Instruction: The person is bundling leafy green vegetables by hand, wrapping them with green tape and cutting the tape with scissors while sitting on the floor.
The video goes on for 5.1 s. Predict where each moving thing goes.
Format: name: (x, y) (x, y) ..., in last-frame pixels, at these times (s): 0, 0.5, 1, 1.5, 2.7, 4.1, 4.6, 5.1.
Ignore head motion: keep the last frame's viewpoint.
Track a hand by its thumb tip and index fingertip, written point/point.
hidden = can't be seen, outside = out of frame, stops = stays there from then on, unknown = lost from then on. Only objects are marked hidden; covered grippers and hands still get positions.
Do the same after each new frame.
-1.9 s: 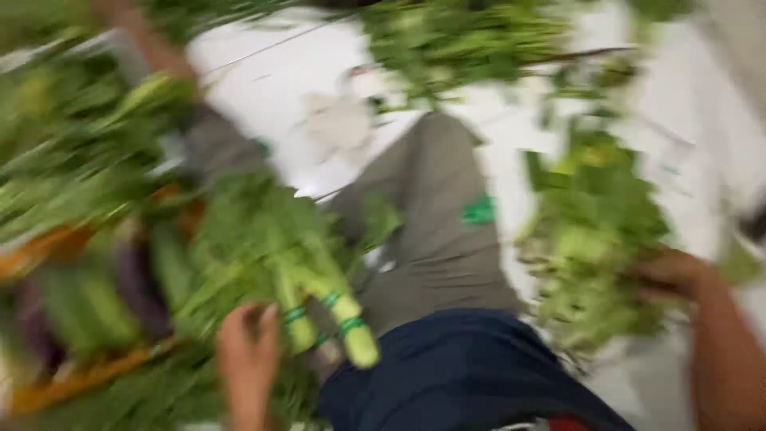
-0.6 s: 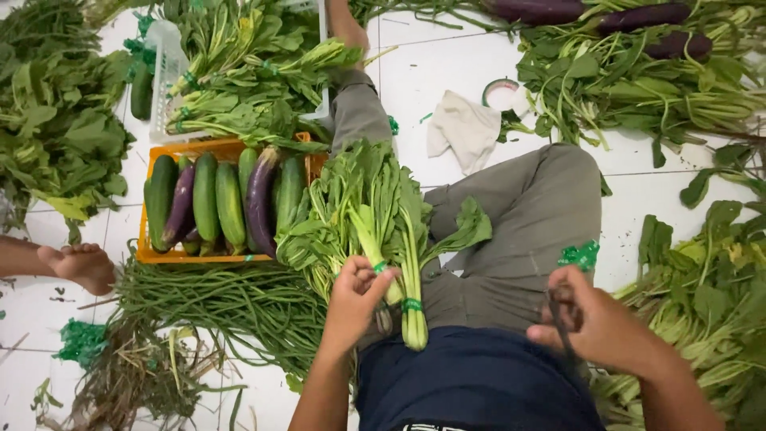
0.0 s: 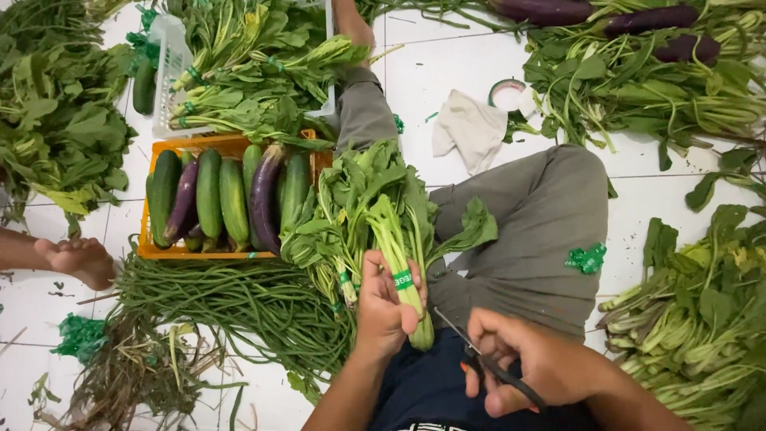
black and orange scissors: (481, 357) (465, 347) (506, 314) (480, 306) (506, 287) (534, 286) outside outside
bunch of leafy greens: (389, 239) (406, 247) (401, 250) (416, 255) (423, 254) (475, 270) outside outside
strip of green tape: (403, 280) (428, 296) (418, 297) (437, 308) (457, 299) hidden hidden hidden
left hand: (419, 310)/(387, 266) (446, 341)/(408, 286) (430, 340)/(402, 285) (460, 359)/(419, 296) (446, 300)/(453, 277) (461, 303)/(485, 304) (441, 310)/(453, 279) (419, 299)/(424, 272)
right hand: (488, 411)/(478, 359) (474, 389)/(463, 351) (479, 358)/(491, 306) (457, 322)/(474, 285) (481, 311)/(493, 275) (510, 308)/(508, 250) outside outside

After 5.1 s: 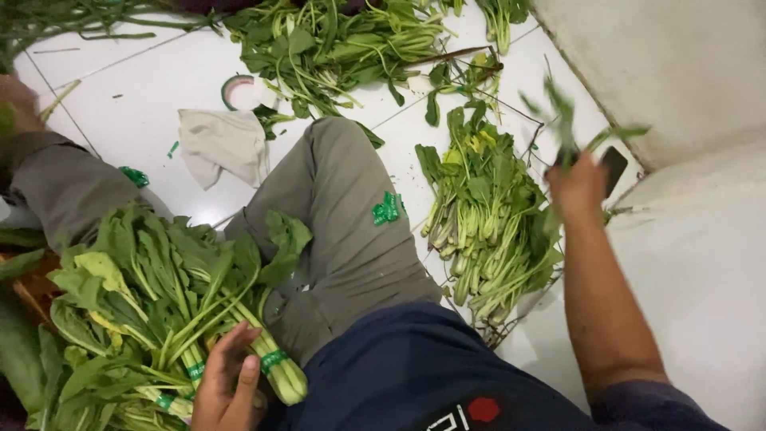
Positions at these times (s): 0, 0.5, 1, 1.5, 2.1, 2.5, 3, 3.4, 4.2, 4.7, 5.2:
black and orange scissors: (565, 156) (510, 176) (466, 192) (416, 213) (410, 216) (404, 224) (355, 267) (314, 340) (327, 278) (333, 350) (315, 366)
bunch of leafy greens: (566, 150) (525, 263) hidden hidden hidden hidden hidden hidden hidden hidden hidden
thin sprig of leafy greens: hidden hidden hidden hidden hidden (97, 394) (99, 377) (159, 363) (295, 373) (254, 363) (260, 366)
strip of green tape: hidden hidden hidden hidden hidden hidden (159, 385) (229, 353) (304, 329) (239, 332) (240, 336)
left hand: (253, 361)/(247, 328) (238, 366)/(232, 336) (202, 374)/(176, 405) (183, 361)/(148, 346) (123, 376)/(125, 420) (140, 393)/(134, 406) (133, 391)/(110, 365) (222, 373)/(196, 346) (112, 397)/(112, 376) (249, 352)/(248, 350) (247, 358)/(247, 357)
right hand: (553, 174)/(568, 164) (512, 226)/(519, 229) (452, 201)/(464, 203) (404, 231)/(416, 212) (402, 238)/(411, 216) (397, 246)/(402, 227) (358, 297)/(352, 268) (320, 386)/(281, 328) (311, 329)/(300, 280) (335, 412)/(299, 348) (333, 418)/(318, 368)

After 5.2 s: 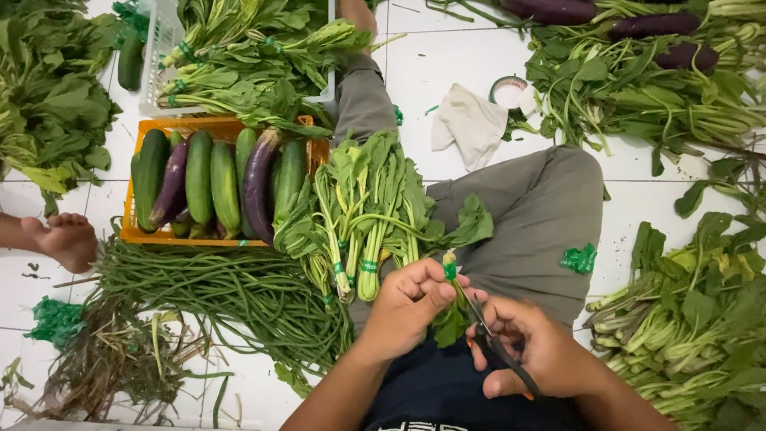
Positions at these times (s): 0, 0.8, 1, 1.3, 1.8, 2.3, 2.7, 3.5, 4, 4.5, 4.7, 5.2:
black and orange scissors: (488, 339) (488, 331) (485, 332) (482, 329) (485, 330) (512, 337) (551, 290) (529, 279) (518, 284) (512, 295) (511, 290) (516, 277)
thin sprig of leafy greens: (451, 304) (456, 305) (452, 306) (450, 304) (452, 304) (425, 294) (432, 297) (445, 310) (449, 323) (457, 318) (460, 320) (469, 335)
strip of green tape: (450, 272) (462, 272) (458, 271) (459, 270) (457, 269) (450, 278) (460, 282) (468, 291) (471, 295) (460, 284) (461, 285) (472, 307)
left hand: (448, 291)/(444, 291) (462, 294)/(455, 295) (461, 294)/(456, 297) (460, 292)/(455, 298) (461, 291)/(454, 295) (444, 290)/(446, 294) (454, 299)/(455, 297) (463, 310)/(458, 306) (468, 315)/(461, 315) (459, 302)/(459, 305) (458, 304)/(461, 306) (467, 325)/(462, 335)
right hand: (487, 391)/(484, 342) (489, 383)/(465, 304) (489, 384)/(468, 309) (495, 384)/(474, 325) (490, 370)/(477, 328) (532, 367)/(506, 345) (509, 339)/(523, 275) (492, 299)/(511, 271) (484, 301)/(500, 275) (473, 319)/(492, 283) (474, 318)/(492, 281) (483, 318)/(494, 280)

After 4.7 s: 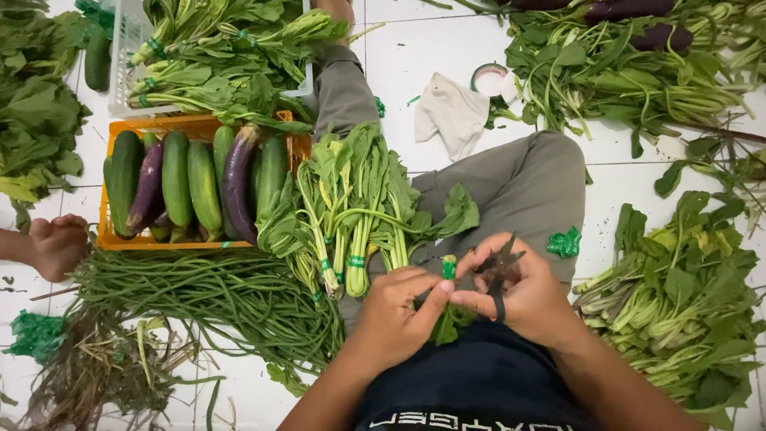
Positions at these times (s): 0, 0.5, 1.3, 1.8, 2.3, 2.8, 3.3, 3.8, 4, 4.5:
black and orange scissors: (498, 273) (503, 260) (504, 257) (501, 258) (498, 262) (511, 260) (507, 271) (515, 243) (538, 229) (574, 250)
thin sprig of leafy greens: (449, 305) (458, 320) (447, 302) (440, 297) (439, 294) (447, 303) (433, 255) (438, 270) (435, 275) (400, 275)
strip of green tape: (449, 271) (460, 292) (453, 276) (454, 271) (442, 264) (451, 272) (438, 261) (471, 265) (496, 245) (558, 246)
left hand: (447, 290)/(449, 292) (456, 310)/(452, 320) (443, 289)/(441, 277) (442, 284)/(440, 276) (433, 266)/(433, 269) (440, 268)/(443, 273) (425, 251)/(429, 252) (464, 282)/(455, 263) (461, 304)/(457, 279) (424, 284)/(415, 279)
right hand: (462, 303)/(479, 265) (472, 302)/(481, 264) (465, 286)/(483, 254) (465, 288)/(480, 256) (458, 284)/(475, 258) (463, 279)/(487, 249) (462, 285)/(485, 260) (474, 260)/(496, 235) (501, 242)/(523, 224) (581, 254)/(584, 236)

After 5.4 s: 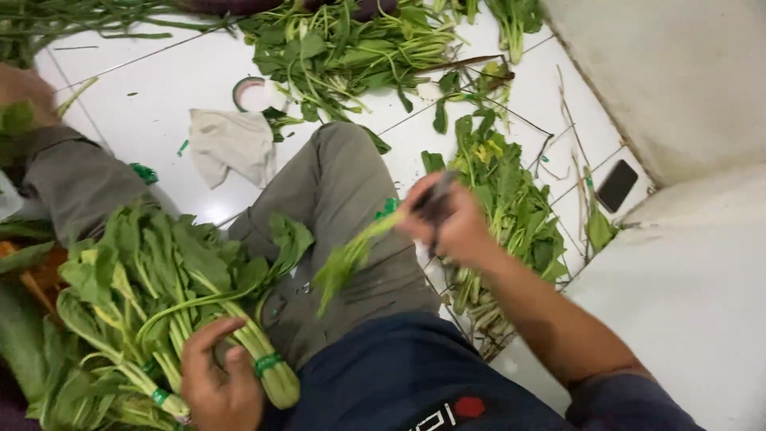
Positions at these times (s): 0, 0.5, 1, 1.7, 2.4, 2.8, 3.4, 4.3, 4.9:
black and orange scissors: (433, 201) (546, 165) (505, 182) (454, 203) (412, 218) (407, 216) (398, 226) (296, 377) (294, 363)
thin sprig of leafy greens: (356, 251) (581, 162) hidden hidden hidden hidden hidden hidden hidden
thick bunch of leafy greens: (174, 305) (174, 305) (174, 305) (183, 309) (148, 321) (0, 355) (77, 378) (244, 339) (258, 342)
strip of green tape: hidden hidden hidden (181, 378) (105, 403) (46, 418) outside (144, 394) (145, 412)
left hand: (239, 344)/(230, 325) (203, 348)/(199, 341) (181, 335)/(158, 318) (215, 380)/(179, 393) (133, 415)/(128, 420) outside outside (72, 362)/(171, 301) (113, 373)/(180, 303)
right hand: (404, 228)/(414, 204) (546, 186)/(545, 168) (489, 202)/(498, 203) (443, 216)/(448, 197) (404, 244)/(408, 216) (401, 246)/(404, 217) (394, 260)/(381, 229) outside/(309, 362) (321, 414)/(306, 347)

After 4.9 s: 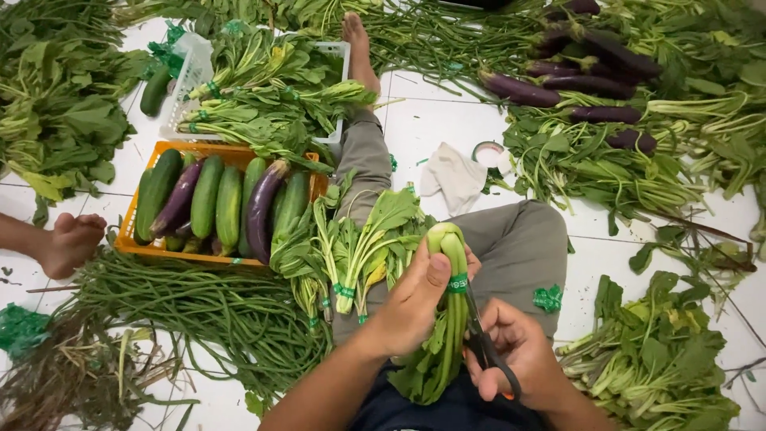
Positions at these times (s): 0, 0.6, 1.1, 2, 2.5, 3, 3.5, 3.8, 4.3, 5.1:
black and orange scissors: (481, 342) (558, 311) (506, 294) (522, 275) (511, 282) (516, 279) (533, 270) (535, 270) (602, 273) (595, 321)
thick bunch of leafy greens: (449, 314) (433, 308) (440, 318) (443, 315) (446, 320) (453, 318) (449, 308) (455, 324) (439, 327) (387, 312)
strip of green tape: (457, 284) (436, 276) (447, 287) (450, 282) (450, 286) (450, 290) (462, 279) (458, 283) (540, 281) (582, 307)
left hand: (437, 256)/(467, 250) (425, 261)/(438, 242) (437, 266)/(458, 246) (447, 264)/(432, 217) (455, 274)/(434, 243) (439, 261)/(447, 226) (432, 263)/(430, 216) (430, 283)/(427, 253) (358, 290)/(360, 280) (266, 279)/(281, 275)
right hand: (492, 387)/(484, 342) (522, 345)/(539, 304) (463, 317)/(490, 277) (482, 274)/(512, 264) (469, 288)/(501, 266) (472, 284)/(503, 267) (479, 280)/(512, 261) (492, 291)/(513, 261) (576, 284)/(593, 264) (569, 318)/(580, 311)

